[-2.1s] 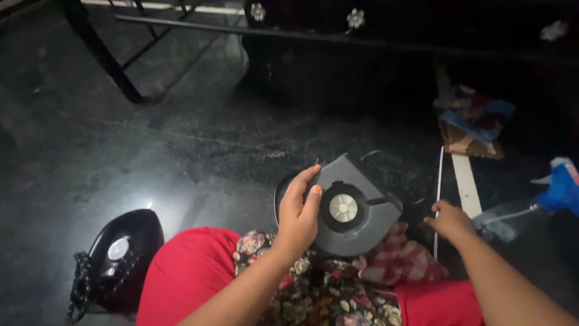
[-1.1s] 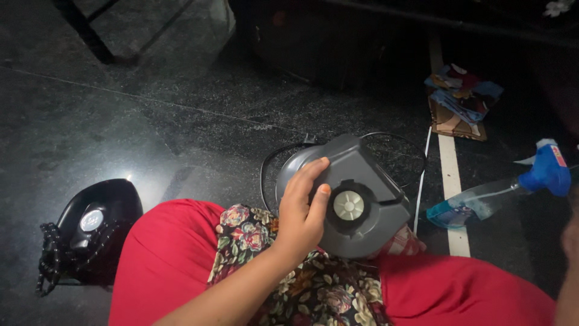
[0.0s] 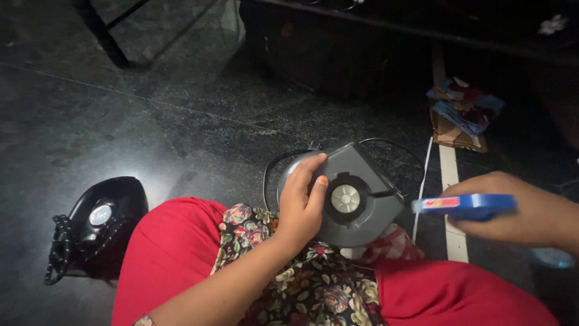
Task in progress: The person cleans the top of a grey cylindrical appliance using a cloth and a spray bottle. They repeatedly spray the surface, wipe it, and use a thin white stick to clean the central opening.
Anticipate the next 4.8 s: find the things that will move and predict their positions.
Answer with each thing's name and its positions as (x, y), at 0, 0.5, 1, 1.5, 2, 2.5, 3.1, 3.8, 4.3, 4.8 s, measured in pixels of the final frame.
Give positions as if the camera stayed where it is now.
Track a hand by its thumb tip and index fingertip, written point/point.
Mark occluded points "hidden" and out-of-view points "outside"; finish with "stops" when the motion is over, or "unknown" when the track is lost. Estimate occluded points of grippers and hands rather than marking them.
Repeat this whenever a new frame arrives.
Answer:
grey mixer grinder base: (342, 195) (339, 199) (341, 204) (340, 205) (338, 207) (339, 205) (343, 202) (347, 205) (347, 208) (354, 204)
spray bottle with blue trigger head: (511, 226) (518, 221) (512, 215) (513, 217) (508, 221) (507, 220) (531, 214) (497, 229) (487, 237) (556, 231)
left hand: (323, 179)/(322, 158) (327, 188)/(327, 165) (328, 195)/(328, 171) (328, 197)/(329, 172) (328, 198)/(329, 173) (329, 198)/(329, 173) (329, 196)/(329, 171) (338, 198)/(339, 173) stops
right hand: (449, 226)/(447, 220) (400, 246)/(403, 241) (389, 255)/(397, 247) (390, 253)/(397, 245) (389, 253)/(399, 245) (397, 252)/(402, 245) (517, 190)/(526, 179) (395, 255)/(405, 247) (434, 230)/(429, 216) (563, 203)/(576, 198)

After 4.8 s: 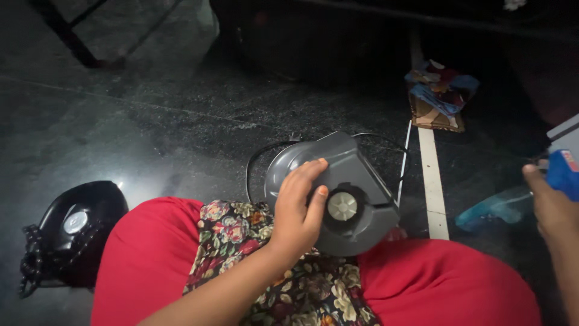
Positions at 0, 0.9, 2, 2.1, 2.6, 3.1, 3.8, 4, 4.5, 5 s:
spray bottle with blue trigger head: (523, 199) (506, 208) stops
thin white stick: (403, 172) (403, 172) (417, 170) (416, 169) (409, 171) (517, 139) (396, 137) (364, 130) (334, 243) (303, 268)
left hand: (322, 188)/(321, 164) (320, 188)/(318, 163) (312, 187)/(308, 161) (312, 186)/(309, 160) (314, 185)/(309, 159) (321, 188)/(318, 163) (326, 189)/(323, 164) (330, 192)/(328, 167) (334, 190)/(333, 166) (335, 191)/(336, 167)
right hand: (527, 173)/(538, 167) (406, 205)/(397, 187) (395, 211)/(395, 206) (398, 205)/(396, 204) (406, 204)/(407, 192) (498, 143)/(499, 143) (361, 211)/(364, 206) (356, 216)/(357, 209) (382, 228)/(380, 223) (395, 230)/(396, 225)

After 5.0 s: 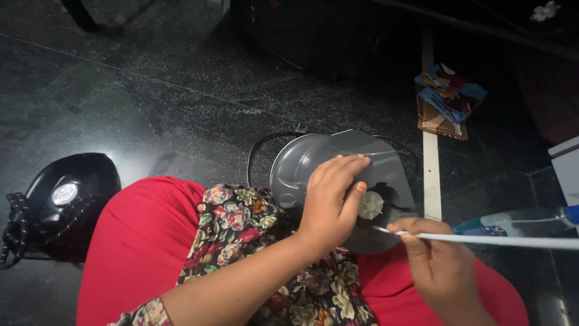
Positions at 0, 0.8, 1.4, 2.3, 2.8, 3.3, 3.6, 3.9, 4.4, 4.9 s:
grey mixer grinder base: (355, 191) (367, 189) (365, 186) (361, 182) (360, 182) (356, 179) (357, 178) (357, 180) stops
thin white stick: (484, 240) (527, 181) (560, 146) (526, 177) (539, 225) (490, 138) (433, 158) stops
red and white checkered cloth: (397, 237) (397, 237) (397, 237) (397, 237) (397, 237) (397, 237) (394, 236) (403, 235) (469, 212) (390, 243)
left hand: (361, 185)/(366, 162) (360, 186)/(365, 165) (346, 179)/(351, 156) (344, 174)/(347, 149) (344, 170)/(346, 146) stops
right hand: (414, 233)/(416, 229) (392, 218)/(389, 216) (399, 215)/(393, 211) (401, 205)/(397, 202) (419, 216)/(419, 212) (440, 184)/(449, 176) (389, 215)/(386, 209) (398, 201)/(392, 199) (520, 197)/(502, 193) (386, 218)/(376, 205)

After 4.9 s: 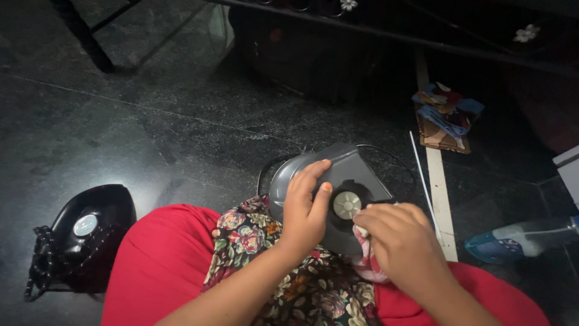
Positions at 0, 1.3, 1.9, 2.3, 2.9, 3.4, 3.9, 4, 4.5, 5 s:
red and white checkered cloth: (369, 254) (369, 260) (363, 252) (365, 251) (387, 227) (370, 262) (369, 268) (367, 266) (400, 256) (357, 264)
left hand: (326, 185)/(327, 164) (343, 184)/(345, 165) (342, 183)/(344, 163) (345, 186)/(347, 166) (344, 187)/(347, 167) (347, 191)/(351, 172) (348, 191)/(353, 172) (348, 191)/(352, 172) (341, 189)/(344, 169) (338, 196)/(341, 176)
right hand: (371, 231)/(360, 218) (377, 241)/(374, 238) (363, 239)/(361, 232) (371, 247)/(366, 239) (446, 220)/(433, 217) (381, 258)/(367, 242) (372, 256)/(372, 250) (373, 258)/(371, 246) (438, 250)/(433, 251) (358, 250)/(359, 243)

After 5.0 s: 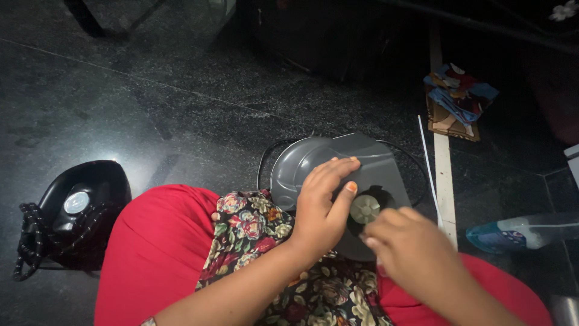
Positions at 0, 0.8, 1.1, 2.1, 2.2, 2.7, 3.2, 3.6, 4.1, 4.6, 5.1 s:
grey mixer grinder base: (353, 196) (337, 186) (334, 180) (342, 185) (341, 185) (340, 184) (338, 183) (338, 186) (335, 184) (334, 186) (344, 191)
red and white checkered cloth: (381, 264) (371, 273) (372, 253) (432, 229) (439, 213) (360, 233) (359, 231) (370, 238) (349, 244) (339, 244) (370, 253)
left hand: (352, 186)/(356, 164) (317, 169)/(319, 149) (309, 162)/(310, 143) (325, 170)/(325, 148) (327, 170)/(327, 149) (327, 167)/(328, 147) (325, 167)/(327, 146) (324, 166)/(324, 145) (323, 169)/(325, 148) (324, 171)/(324, 149) (339, 174)/(341, 153)
right hand: (368, 244)/(369, 235) (380, 231)/(372, 228) (359, 289)/(350, 268) (452, 218)/(454, 201) (452, 210)/(455, 194) (358, 226)/(353, 209) (369, 236)/(352, 210) (372, 224)/(362, 207) (349, 225)/(341, 213) (338, 207)/(341, 202) (371, 243)/(353, 221)

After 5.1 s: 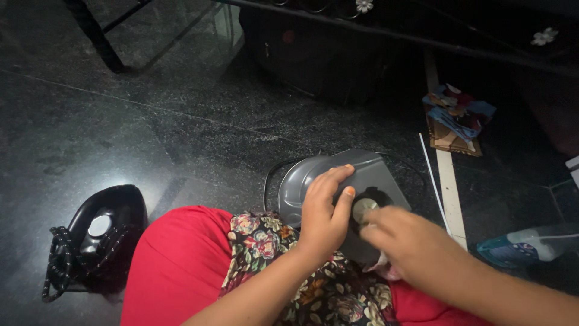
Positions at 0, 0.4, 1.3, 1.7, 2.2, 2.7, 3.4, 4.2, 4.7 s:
grey mixer grinder base: (354, 206) (353, 201) (348, 201) (355, 203) (354, 200) (355, 197) (353, 189) (349, 191) (343, 193)
red and white checkered cloth: (383, 266) (375, 261) (369, 262) (382, 264) (422, 254) (409, 251) (393, 258) stops
left hand: (349, 190)/(349, 170) (346, 185)/(346, 166) (338, 182)/(338, 162) (351, 185)/(352, 166) (342, 177)/(344, 159) (338, 172)/(339, 155) (347, 149)/(346, 135) (337, 150)/(336, 139) (327, 147)/(325, 137)
right hand: (383, 256)/(365, 235) (373, 247)/(367, 231) (358, 225)/(353, 218) (373, 234)/(365, 225) (423, 234)/(421, 238) (429, 233)/(430, 230) (383, 221)/(413, 181) (382, 214)/(398, 180) (572, 202)/outside

